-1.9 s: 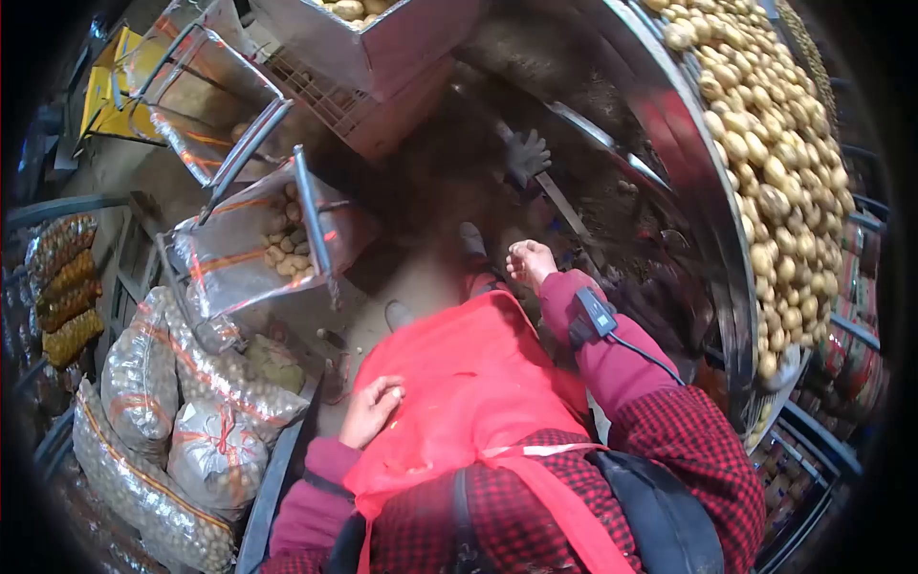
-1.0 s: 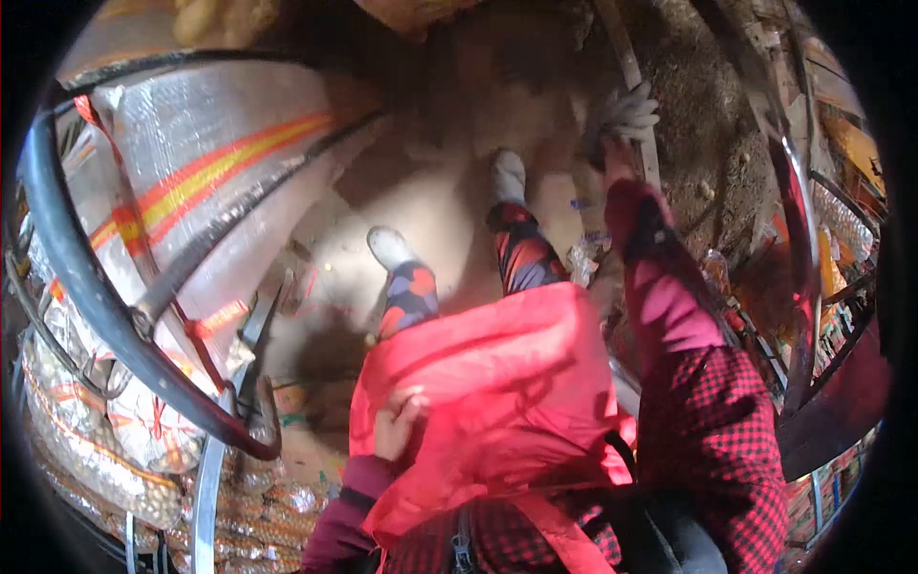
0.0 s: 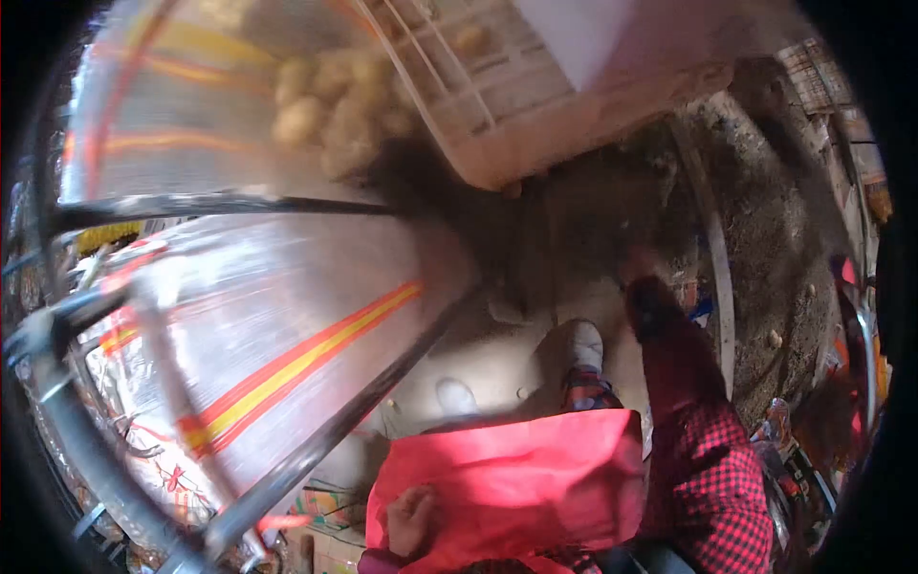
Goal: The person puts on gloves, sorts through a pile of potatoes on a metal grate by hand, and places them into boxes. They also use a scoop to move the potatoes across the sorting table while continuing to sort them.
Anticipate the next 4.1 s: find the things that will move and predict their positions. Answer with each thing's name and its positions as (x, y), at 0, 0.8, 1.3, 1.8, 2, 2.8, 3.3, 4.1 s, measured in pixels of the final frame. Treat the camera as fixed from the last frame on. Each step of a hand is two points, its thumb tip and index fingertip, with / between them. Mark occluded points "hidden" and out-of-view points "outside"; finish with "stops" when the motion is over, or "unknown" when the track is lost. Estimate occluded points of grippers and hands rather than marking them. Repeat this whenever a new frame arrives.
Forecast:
left hand: (427, 497)/(434, 492) outside unknown

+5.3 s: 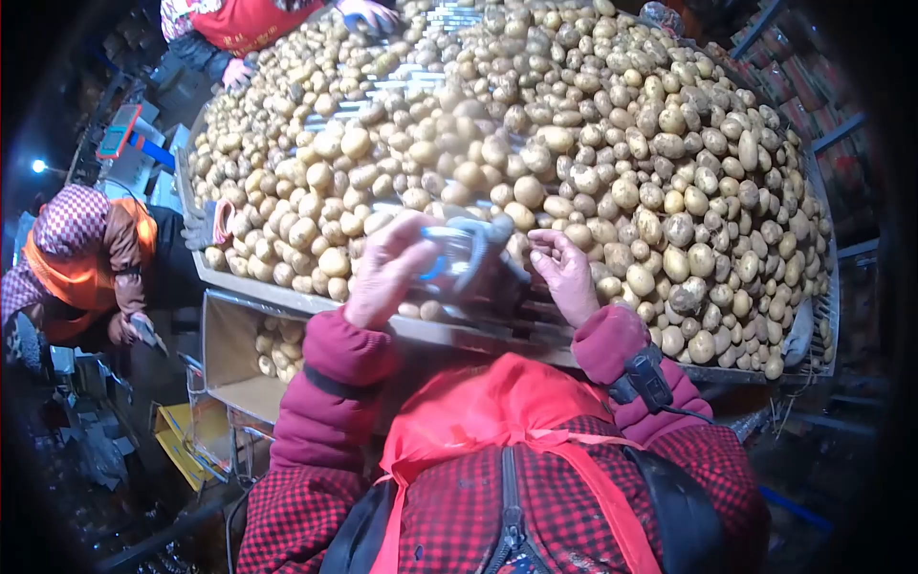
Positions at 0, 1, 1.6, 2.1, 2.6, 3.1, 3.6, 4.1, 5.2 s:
grey coated work glove: (470, 255) (450, 211) (522, 178) stops
white knit glove with blue cuff: hidden (363, 257) (374, 299) (406, 296) (420, 241) (417, 231) (411, 238) (407, 236) (370, 273)
left hand: (430, 247)/(437, 230) (331, 260)/(331, 253) (346, 267)/(348, 257) (366, 277)/(363, 255) (418, 277)/(419, 276) (391, 286)/(404, 271) (387, 276)/(396, 259) (394, 279)/(400, 264) (407, 265)/(406, 230)
right hand: (531, 255)/(527, 235) (517, 164)/(513, 170) (400, 254)/(404, 234) (416, 242)/(418, 231) (430, 268)/(436, 256) (423, 289)/(423, 278) (432, 286)/(433, 277) (415, 301)/(416, 292) (388, 339)/(389, 336)

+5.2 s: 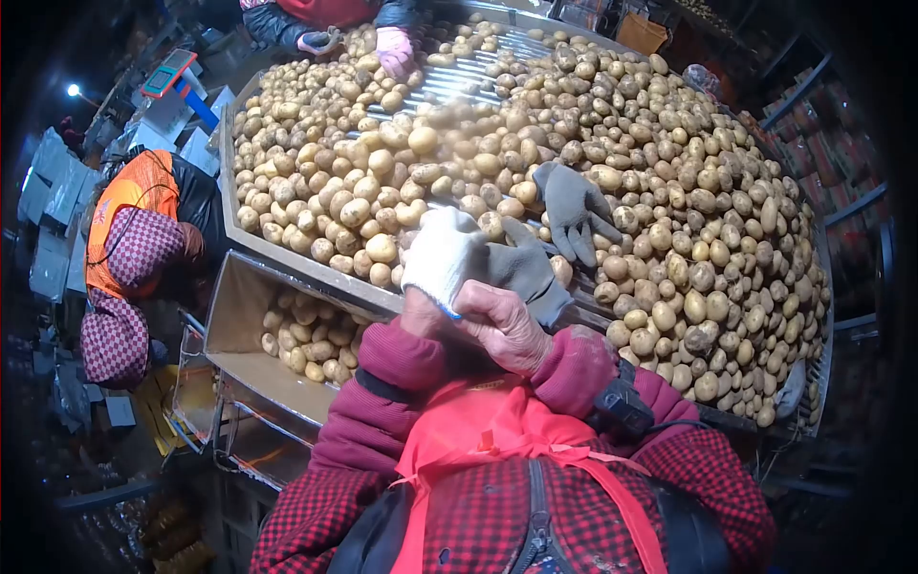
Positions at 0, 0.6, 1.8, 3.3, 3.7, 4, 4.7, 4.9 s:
grey coated work glove: (522, 270) (522, 270) (526, 258) (533, 263) (497, 206) (488, 223) (516, 231) (520, 232)
white knit glove with blue cuff: (442, 258) (412, 261) hidden hidden hidden hidden hidden hidden
left hand: (475, 260)/(480, 227) (423, 204)/(396, 166) (479, 260)/(495, 221) (490, 281)/(520, 232) (472, 235)/(485, 234) (456, 240)/(466, 225) (484, 271)/(496, 229) (489, 283)/(499, 231)
right hand: (450, 325)/(453, 322) (441, 351)/(437, 343) (581, 267)/(573, 274) (615, 183)/(620, 161) (596, 249)/(577, 232) (572, 236)/(567, 215) (554, 245)/(545, 237) (552, 251)/(545, 234)

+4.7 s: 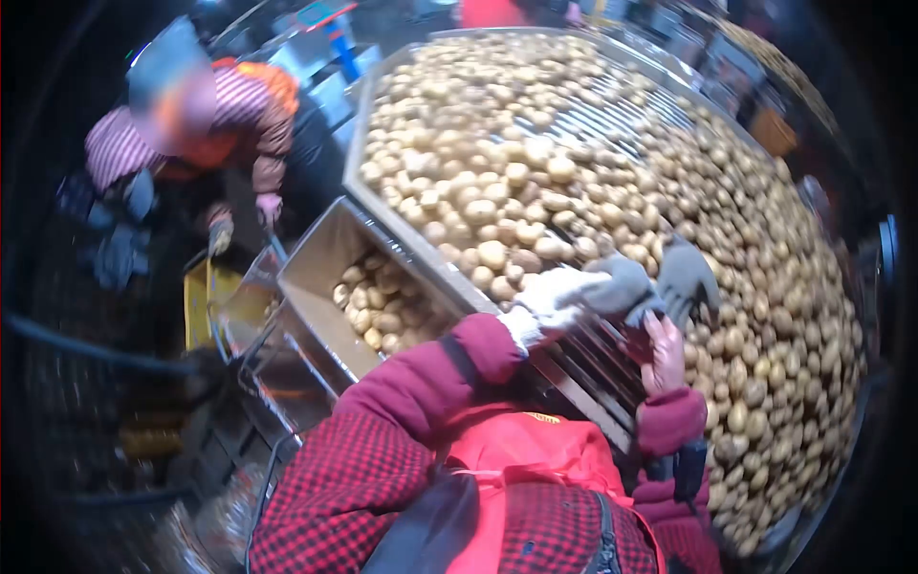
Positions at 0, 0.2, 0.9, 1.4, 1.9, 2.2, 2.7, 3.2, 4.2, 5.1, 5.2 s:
grey coated work glove: (620, 287) (625, 289) (596, 287) (595, 291) (594, 289) (606, 309) (605, 312) (604, 312) (598, 294) (566, 241) (584, 248)
white knit glove with blue cuff: hidden hidden hidden hidden hidden hidden hidden hidden (660, 349) (694, 338) (689, 333)
left hand: (583, 312)/(608, 279) (581, 324)/(608, 281) (534, 263)/(558, 223) (536, 245)/(557, 225) (529, 239)/(547, 228) (545, 252)/(565, 238) (550, 271)/(564, 266) (551, 256)/(556, 249) (578, 241)/(584, 235) (540, 204)/(561, 184) (598, 247)/(620, 225)
right hand: (648, 313)/(641, 302) (643, 317)/(642, 300) (640, 330)/(641, 300) (647, 342)/(649, 317) (662, 344)/(660, 323) (667, 346)/(664, 325) (657, 354)/(655, 333) (657, 360)/(658, 341) (679, 359)/(671, 354) (721, 360)/(724, 343) (705, 350)/(709, 329)

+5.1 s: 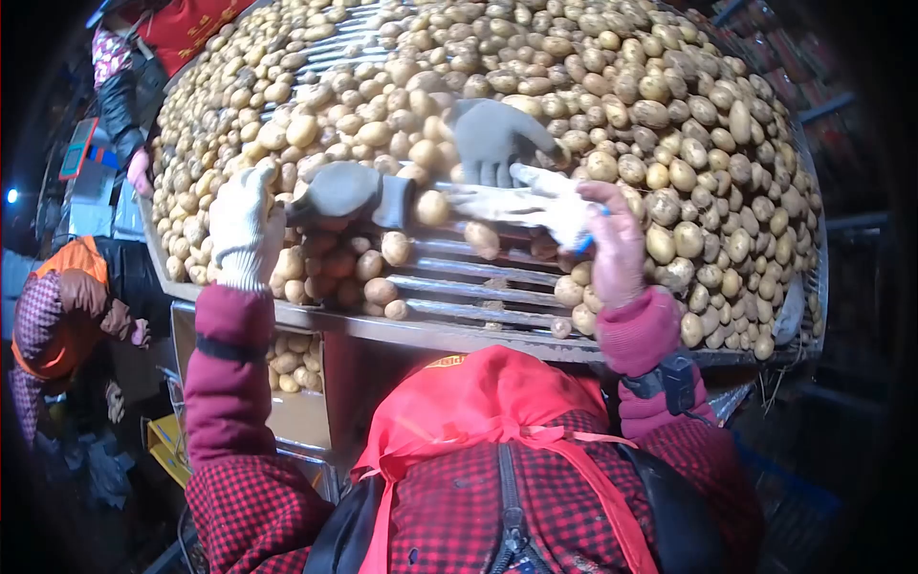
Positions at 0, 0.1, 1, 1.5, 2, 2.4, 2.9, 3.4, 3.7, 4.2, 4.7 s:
grey coated work glove: (495, 135) (495, 135) (495, 135) (495, 135) (495, 135) (495, 135) (495, 135) (495, 135) (495, 135) (461, 130) (422, 165)
white knit glove with blue cuff: (534, 205) (518, 208) (458, 239) (457, 282) (453, 266) (462, 239) (453, 234) (474, 226) hidden hidden hidden
left hand: (272, 201)/(271, 168) (330, 207)/(328, 170) (484, 304)/(478, 298) (488, 350)/(494, 325) (509, 362)/(508, 314) (511, 339)/(506, 315) (507, 350)/(503, 327) (509, 354)/(506, 333) (523, 317)/(532, 294) (386, 124)/(399, 116) (345, 168)/(359, 158)
right hand: (586, 209)/(579, 187) (551, 215)/(544, 185) (495, 234)/(486, 184) (454, 280)/(427, 274) (455, 231)/(413, 250) (452, 183)/(402, 199) (429, 162)/(380, 168) (425, 179)/(415, 193) (515, 121)/(522, 100) (518, 129)/(497, 116) (481, 136)/(455, 133)

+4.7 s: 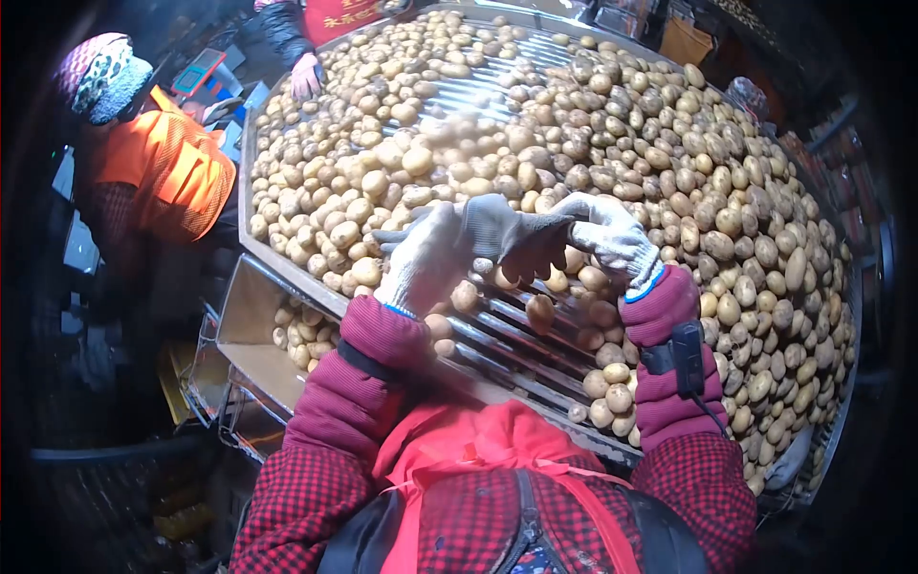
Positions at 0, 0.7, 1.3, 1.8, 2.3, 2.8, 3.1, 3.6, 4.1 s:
grey coated work glove: (514, 237) (417, 260) (360, 272) (345, 280) (328, 302) (342, 300) (327, 298) (328, 294) (329, 304)
left hand: (450, 216)/(464, 211) (389, 263)/(397, 257) (339, 272)/(332, 242) (359, 319)/(365, 307) (346, 352)/(352, 335) (355, 344)/(362, 340) (352, 322)/(354, 314) (326, 301)/(329, 289) (330, 316)/(332, 300)
right hand: (569, 232)/(549, 222) (456, 231)/(460, 210) (388, 275)/(379, 271) (373, 266)/(380, 273) (360, 302)/(360, 303) (351, 308)/(360, 314) (330, 329)/(334, 330) (360, 324)/(357, 320) (355, 359)/(360, 359)

